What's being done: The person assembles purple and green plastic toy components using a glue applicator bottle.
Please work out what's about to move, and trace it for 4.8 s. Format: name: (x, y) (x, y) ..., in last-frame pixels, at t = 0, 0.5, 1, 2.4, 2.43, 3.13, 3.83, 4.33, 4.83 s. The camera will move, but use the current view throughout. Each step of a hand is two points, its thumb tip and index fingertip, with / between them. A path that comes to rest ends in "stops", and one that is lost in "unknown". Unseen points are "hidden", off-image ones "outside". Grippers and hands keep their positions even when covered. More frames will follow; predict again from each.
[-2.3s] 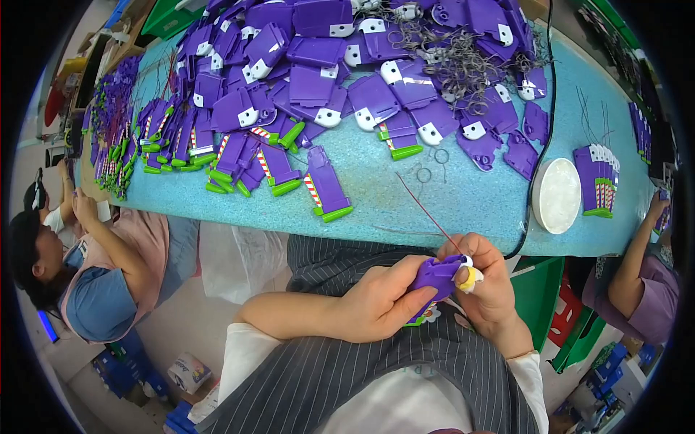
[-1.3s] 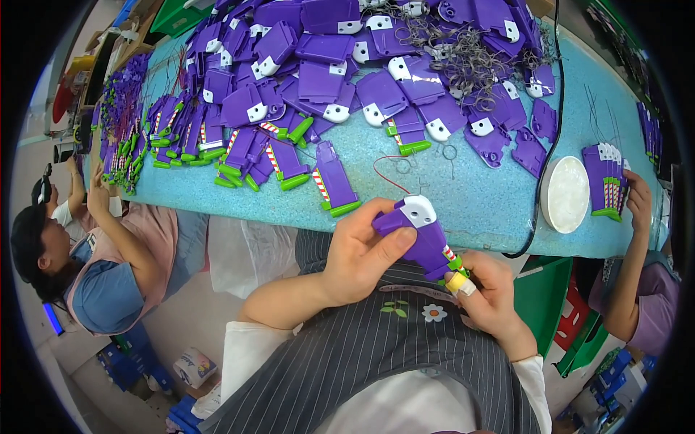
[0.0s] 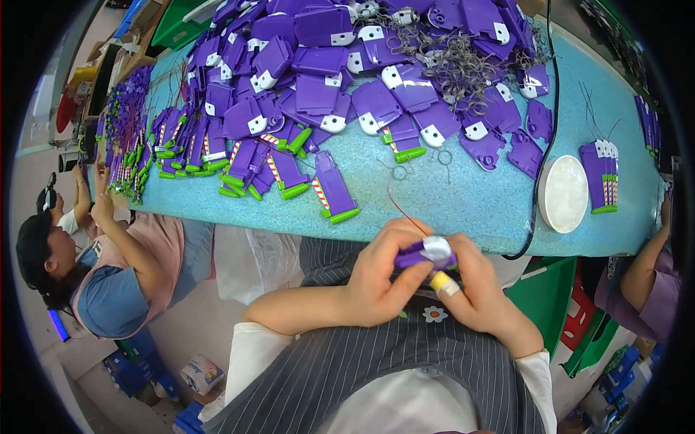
assembled purple toy wing with green tip: (426, 255) (596, 160) (600, 175) stops
purple wing housing base: (375, 107) (369, 89) (378, 107) (309, 193) (311, 192) (411, 252) (400, 237) (398, 237) (404, 246)
purple wing cover with white corner: (375, 105) (369, 87) (378, 105) (484, 201) stops
striped purple and green wing tip: (335, 188) (335, 188) (335, 188) (361, 237) (390, 241) (374, 292) (375, 278) (374, 276) (377, 291)
left hand: (428, 263)/(420, 235) (366, 141)/(383, 106) (347, 139)/(348, 104) (292, 191)/(308, 179) (297, 193)/(313, 178) (402, 258)/(417, 242) (399, 251)/(403, 227) (400, 254)/(403, 229) (406, 261)/(408, 235)
right hand: (438, 276)/(441, 255) (600, 164)/(607, 149) (590, 199)/(613, 171) (432, 281)/(435, 239) (456, 284)/(458, 237) (431, 174)/(416, 144) (429, 245)/(430, 222) (430, 235)/(432, 224) (428, 242)/(440, 232)

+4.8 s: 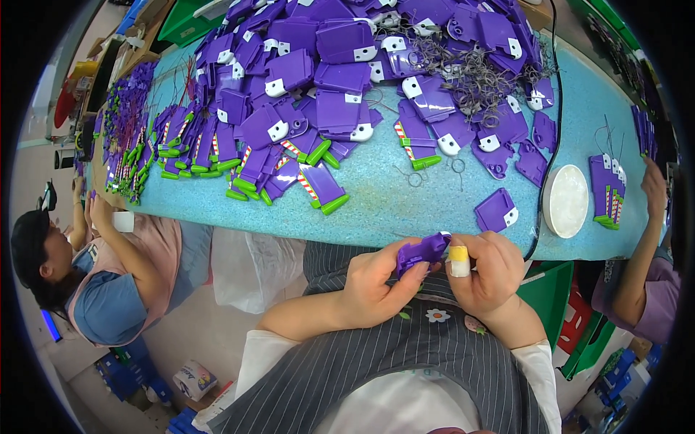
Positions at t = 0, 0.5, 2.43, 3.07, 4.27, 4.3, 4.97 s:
purple wing housing base: (422, 252) (439, 280) (493, 240) (519, 250) (445, 261) (444, 261) (447, 283)
purple wing cover with white corner: (495, 210) (495, 210) (495, 210) (495, 210) (501, 227) (508, 235) (454, 280)
striped purple and green wing tip: (409, 296) (413, 311) (484, 280) (499, 294) (436, 306) (435, 306) (437, 324)
metal torsion spring: (415, 179) (415, 179) (567, 256) (542, 260) (446, 250) (447, 251) hidden
left hand: (423, 267)/(426, 241) (425, 282)/(437, 260) (459, 257)/(472, 237) (486, 273)/(502, 240) (427, 290)/(441, 253) (427, 292)/(441, 254) (445, 308)/(458, 274)
right hand: (446, 248)/(458, 238) (491, 173)/(489, 158) (565, 259)/(568, 250) (545, 269)/(548, 261) (502, 233)/(517, 218) (509, 238)/(523, 223) (466, 279)/(463, 255)

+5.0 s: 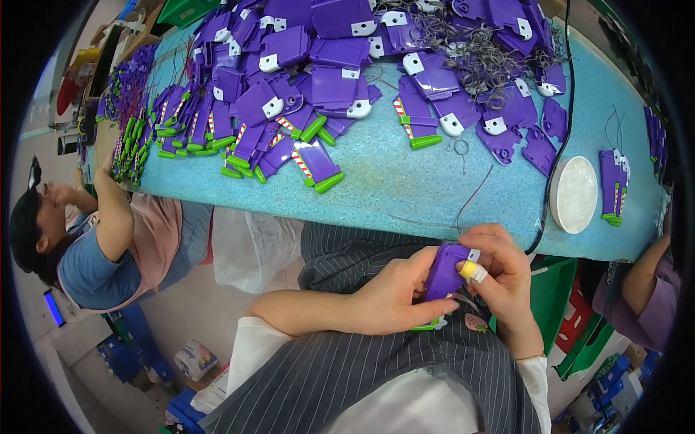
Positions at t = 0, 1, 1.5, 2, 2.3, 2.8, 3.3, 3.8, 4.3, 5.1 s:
purple wing housing base: (443, 271) (459, 266) (452, 246) (433, 223) (435, 230) (517, 274) (599, 168) (610, 171) stops
purple wing cover with white corner: (451, 269) (464, 262) (456, 241) (437, 219) (438, 227) (520, 269) (600, 166) (610, 169) stops
striped purple and green wing tip: (430, 315) (440, 292) (445, 279) (446, 251) (448, 259) (498, 292) (599, 200) (609, 204) stops
purple wing housing base: (335, 89) (335, 89) (335, 89) (335, 89) (335, 89) (335, 89) (330, 81) (455, 244) (454, 214) (313, 173)
purple wing cover with white corner: (335, 87) (335, 87) (335, 87) (335, 87) (335, 87) (335, 87) (328, 80) (459, 241) (503, 234) (502, 184)
striped purple and green wing tip: (318, 166) (318, 166) (318, 166) (318, 166) (318, 166) (318, 166) (318, 166) (318, 166) (318, 166) (505, 199)
left hand: (441, 297)/(457, 262) (456, 279)/(463, 266) (450, 259)/(458, 243) (435, 227)/(437, 207) (436, 237)/(437, 217) (423, 245)/(419, 194) (323, 94)/(309, 80) (438, 231)/(468, 238) (433, 229)/(445, 201) (315, 171)/(333, 159)
right hand: (465, 268)/(463, 243) (468, 279)/(484, 264) (457, 262)/(480, 237) (448, 264)/(449, 257) (444, 264)/(445, 252) (525, 283)/(532, 269) (609, 171)/(612, 164) (440, 258)/(476, 203) (482, 246)/(523, 207) (530, 233)/(505, 209)

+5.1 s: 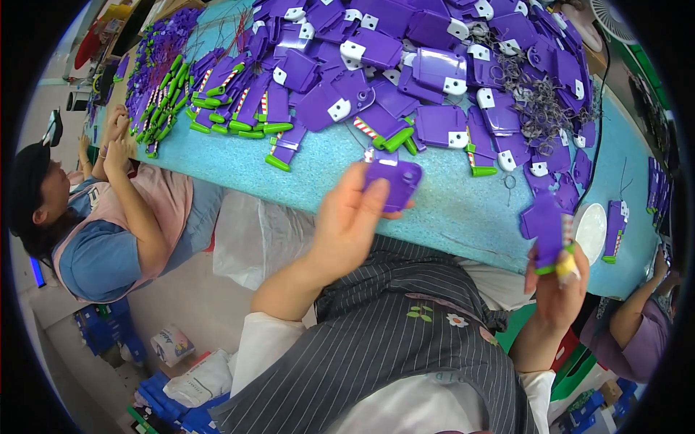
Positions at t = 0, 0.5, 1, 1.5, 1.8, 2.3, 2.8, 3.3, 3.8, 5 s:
purple wing housing base: (392, 183) (466, 239) (473, 235) (482, 254) (481, 251) (496, 295) (481, 244) (465, 250) (495, 259) (522, 285)
striped purple and green wing tip: (552, 233) (448, 279) (462, 277) hidden hidden hidden hidden (448, 291) (478, 297) hidden
metal torsion spring: (509, 182) (509, 182) (509, 182) (509, 182) (509, 182) (509, 182) (509, 182) (509, 182) (606, 255) (524, 288)
left hand: (383, 180)/(397, 171) (452, 238)/(464, 229) (460, 250)/(472, 224) (465, 267)/(477, 241) (463, 269)/(477, 244) (470, 308)/(492, 284) (464, 263)/(470, 233) (450, 272)/(465, 247) (472, 275)/(487, 249) (494, 293)/(511, 279)
right hand: (561, 263)/(541, 241) (535, 243)/(514, 218) (497, 258)/(509, 240) (502, 263)/(514, 249) (499, 259)/(509, 249) (540, 194)/(543, 188) (485, 261)/(485, 232) (524, 194)/(523, 208) (606, 269)/(609, 263) (534, 291)/(540, 281)

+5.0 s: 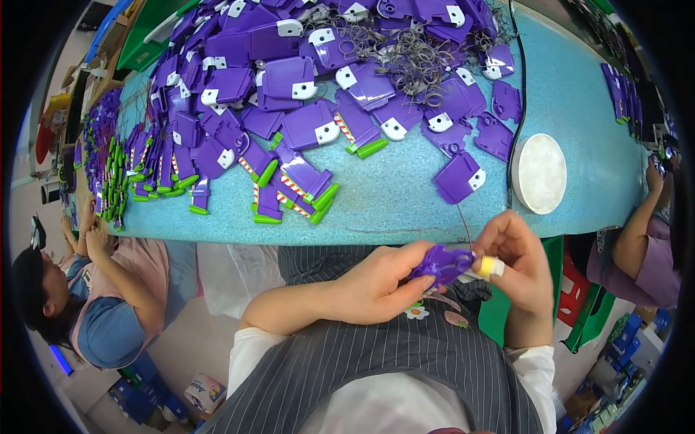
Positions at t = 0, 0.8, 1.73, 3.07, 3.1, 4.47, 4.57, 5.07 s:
purple wing housing base: (445, 264) (408, 266) (415, 278) (414, 259) (422, 262) (586, 163) stops
purple wing cover with white corner: (459, 178) (426, 270) (420, 277) (413, 253) (421, 256) (586, 161) stops
striped purple and green wing tip: hidden (401, 315) (406, 312) hidden hidden (584, 194) stops
purple wing housing base: (311, 127) (311, 127) (311, 127) (311, 127) (311, 127) (318, 121) (372, 198) (405, 223)
purple wing cover with white corner: (311, 125) (311, 125) (311, 125) (311, 125) (311, 125) (319, 119) (374, 195) (412, 219)
left hand: (428, 275)/(449, 254) (406, 295)/(420, 250) (410, 291)/(415, 265) (416, 259)/(412, 240) (419, 261)/(415, 241) (317, 153)/(311, 123) (347, 199)/(359, 172) (387, 254)/(396, 214)
right hand: (476, 263)/(485, 248) (439, 273)/(437, 245) (433, 279)/(443, 257) (427, 265)/(426, 246) (425, 264)/(426, 243) (600, 175)/(607, 164) (582, 182)/(601, 159) (405, 257)/(421, 185)

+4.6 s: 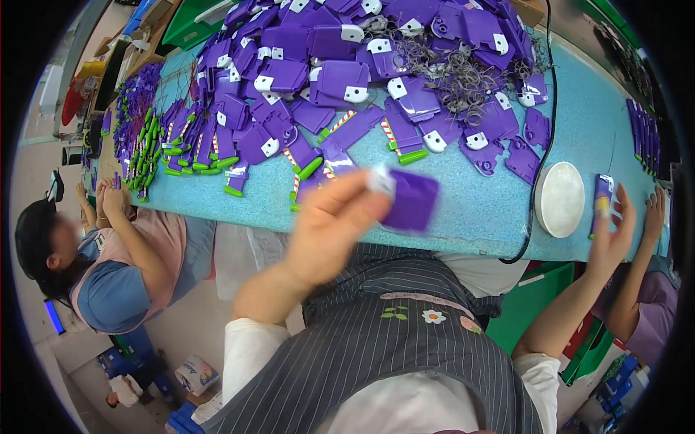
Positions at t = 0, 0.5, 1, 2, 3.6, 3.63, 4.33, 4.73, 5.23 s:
purple wing housing base: (407, 202) (433, 229) (303, 201) (400, 223) (423, 240) (416, 233) (355, 198) (349, 207) (382, 193)
purple wing cover with white corner: (407, 200) (439, 227) (435, 192) stops
striped purple and green wing tip: (347, 180) (347, 180) (347, 180) (390, 272) (408, 288) (407, 284) (371, 241) (367, 256) (403, 244)
tangled bunch of metal springs: (462, 78) (462, 78) (462, 78) (462, 78) (462, 78) (462, 78) (462, 78) (469, 67) (494, 67)
left hand: (383, 201)/(396, 177) (412, 257)/(424, 221) (304, 206)/(312, 191) (395, 231)/(409, 211) (422, 267)/(435, 232) (419, 255)/(430, 219) (357, 223)/(360, 187) (355, 228)/(365, 197) (388, 212)/(396, 184)
right hand: (596, 207)/(615, 187) (428, 262)/(451, 195) (415, 236)/(439, 164) (479, 225)/(464, 192) (467, 203)/(482, 157) (456, 221)/(475, 167) (394, 201)/(398, 179) (490, 54)/(494, 50) (571, 26)/(554, 10)

